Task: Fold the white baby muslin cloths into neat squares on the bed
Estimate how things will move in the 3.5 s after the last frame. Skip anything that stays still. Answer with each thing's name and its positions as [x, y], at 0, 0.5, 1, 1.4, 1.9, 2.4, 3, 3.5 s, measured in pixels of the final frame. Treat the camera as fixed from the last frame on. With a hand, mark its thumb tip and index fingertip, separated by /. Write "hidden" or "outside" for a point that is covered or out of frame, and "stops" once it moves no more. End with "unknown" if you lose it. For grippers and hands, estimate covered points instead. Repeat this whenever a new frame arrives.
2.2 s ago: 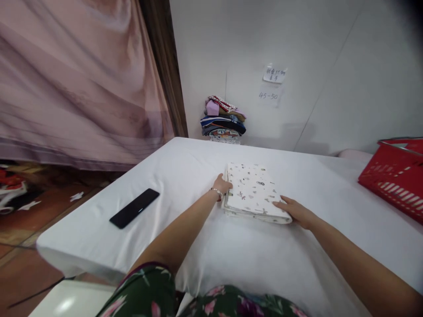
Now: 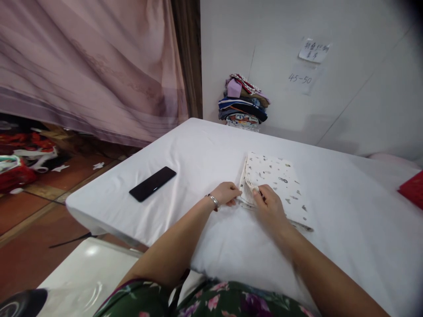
left hand: [242, 194]/[238, 195] [245, 194]/[237, 195] [246, 196]/[239, 197] [246, 192]/[239, 196] [241, 186]/[235, 191] [245, 191]/[239, 191] [246, 188]/[243, 187] [245, 197]/[237, 198]
right hand: [256, 191]/[258, 200] [254, 193]/[254, 199] [255, 193]/[254, 199] [250, 197]/[249, 197] [260, 189]/[266, 198] [257, 190]/[260, 198] [246, 197]/[248, 194] [266, 185]/[265, 186]

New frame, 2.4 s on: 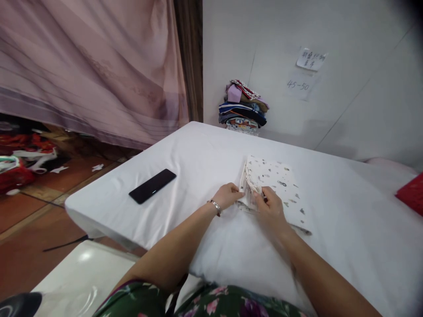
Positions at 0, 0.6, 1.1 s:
right hand: [256, 193]/[259, 201] [246, 200]/[248, 197] [264, 188]/[264, 189]

